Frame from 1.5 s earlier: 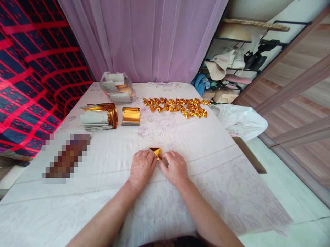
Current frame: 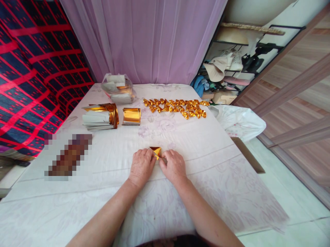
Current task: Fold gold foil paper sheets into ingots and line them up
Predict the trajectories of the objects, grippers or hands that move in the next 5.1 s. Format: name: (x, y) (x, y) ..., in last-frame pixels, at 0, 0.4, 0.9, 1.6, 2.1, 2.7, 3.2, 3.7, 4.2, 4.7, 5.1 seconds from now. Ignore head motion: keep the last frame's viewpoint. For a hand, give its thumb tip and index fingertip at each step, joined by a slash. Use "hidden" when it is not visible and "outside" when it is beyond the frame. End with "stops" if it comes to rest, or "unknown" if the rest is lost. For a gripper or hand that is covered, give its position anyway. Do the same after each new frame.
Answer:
left hand: (154, 157)/(153, 158) (153, 158)/(153, 158) (151, 158)/(153, 158) (146, 159)/(152, 159) (142, 155)/(147, 153) (150, 158)/(152, 156) (154, 166)/(155, 157) (153, 166)/(157, 159) (151, 166)/(159, 160) (152, 165)/(160, 159) (154, 163)/(159, 159)
right hand: (162, 158)/(162, 158) (162, 158)/(162, 158) (160, 158)/(162, 158) (159, 158)/(162, 157) (166, 160)/(162, 155) (161, 160)/(156, 157) stops

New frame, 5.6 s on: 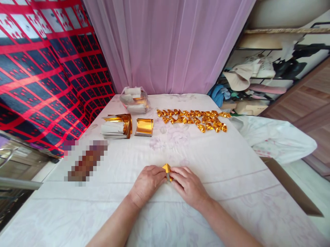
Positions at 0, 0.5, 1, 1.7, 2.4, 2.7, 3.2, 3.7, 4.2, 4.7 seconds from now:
left hand: (168, 178)/(169, 175) (164, 175)/(166, 174) (162, 173)/(164, 171) (161, 171)/(161, 171) (162, 168)/(159, 172) (162, 168)/(159, 173) (161, 168)/(159, 172) (160, 168)/(160, 169) (160, 168)/(161, 168) (161, 168)/(164, 166)
right hand: (174, 179)/(168, 176) (174, 176)/(169, 175) (173, 174)/(169, 173) (175, 173)/(172, 174) (174, 169)/(174, 172) (174, 168)/(175, 171) (174, 168)/(172, 169) (169, 165)/(172, 167) (168, 160)/(172, 164) (172, 167)/(173, 169)

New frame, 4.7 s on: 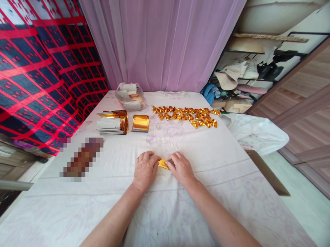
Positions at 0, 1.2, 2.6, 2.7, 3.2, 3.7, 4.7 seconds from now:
left hand: (157, 161)/(160, 160) (158, 163)/(160, 162) (163, 180)/(169, 168) (163, 180)/(169, 168) (164, 180)/(168, 170) (164, 179)/(167, 169) (156, 168)/(159, 163)
right hand: (168, 161)/(168, 162) (172, 169)/(169, 169) (161, 159)/(163, 160) (160, 160)/(163, 160) (167, 155)/(165, 157) (169, 163)/(168, 164) (169, 168)/(166, 166)

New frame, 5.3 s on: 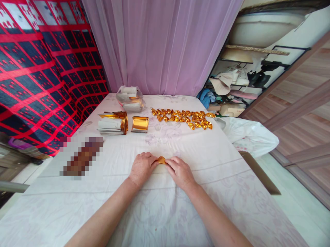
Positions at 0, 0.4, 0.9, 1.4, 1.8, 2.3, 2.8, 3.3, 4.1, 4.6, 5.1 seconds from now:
gold foil paper ingot: (161, 161) (163, 154) (161, 147) stops
left hand: (158, 161)/(158, 161) (158, 155)/(157, 158) (154, 149)/(156, 148) (156, 148)/(156, 150) stops
right hand: (167, 165)/(164, 163) (169, 155)/(165, 154) (166, 149)/(163, 147) (167, 148)/(164, 148) (167, 148)/(163, 148) (167, 148)/(163, 150) (167, 148)/(164, 151) stops

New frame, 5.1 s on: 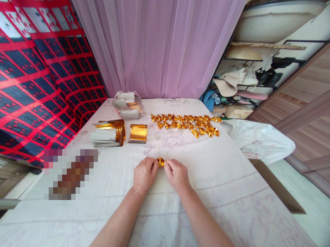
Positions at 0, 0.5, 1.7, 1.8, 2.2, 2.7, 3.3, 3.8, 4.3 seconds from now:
gold foil paper ingot: (161, 162) (161, 161) (187, 133) stops
left hand: (155, 162)/(156, 166) (154, 161)/(155, 163) (148, 155)/(149, 157) (148, 155)/(150, 157) (149, 156)/(150, 158) (149, 156)/(151, 158) (150, 157)/(152, 159) (149, 159)/(151, 161) (138, 141)/(141, 137)
right hand: (167, 162)/(165, 168) (168, 163)/(166, 167) (192, 138)/(190, 141) (192, 138)/(191, 140) (191, 137)/(190, 139) (191, 137)/(190, 138) (187, 143)/(187, 148) (183, 149)/(185, 153) (182, 150)/(183, 155)

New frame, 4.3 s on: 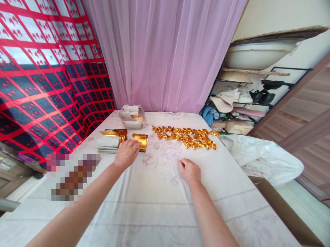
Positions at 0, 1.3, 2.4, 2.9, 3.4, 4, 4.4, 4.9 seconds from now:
gold foil paper sheet: (140, 141) (140, 141) (159, 182) (159, 182) (160, 184) (161, 182) (159, 181) (165, 168)
left hand: (138, 149)/(142, 146) (134, 149)/(135, 150) (157, 198)/(157, 200) (156, 198)/(157, 200) (156, 197)/(157, 199) (152, 194)/(156, 184) (147, 188)/(155, 179) (143, 184)/(156, 176)
right hand: (180, 161)/(181, 167) (180, 160)/(181, 166) (169, 170)/(167, 164) (171, 169)/(166, 166) (173, 168)/(169, 167) (175, 166)/(172, 166) (176, 168)/(172, 164) (171, 172)/(168, 166)

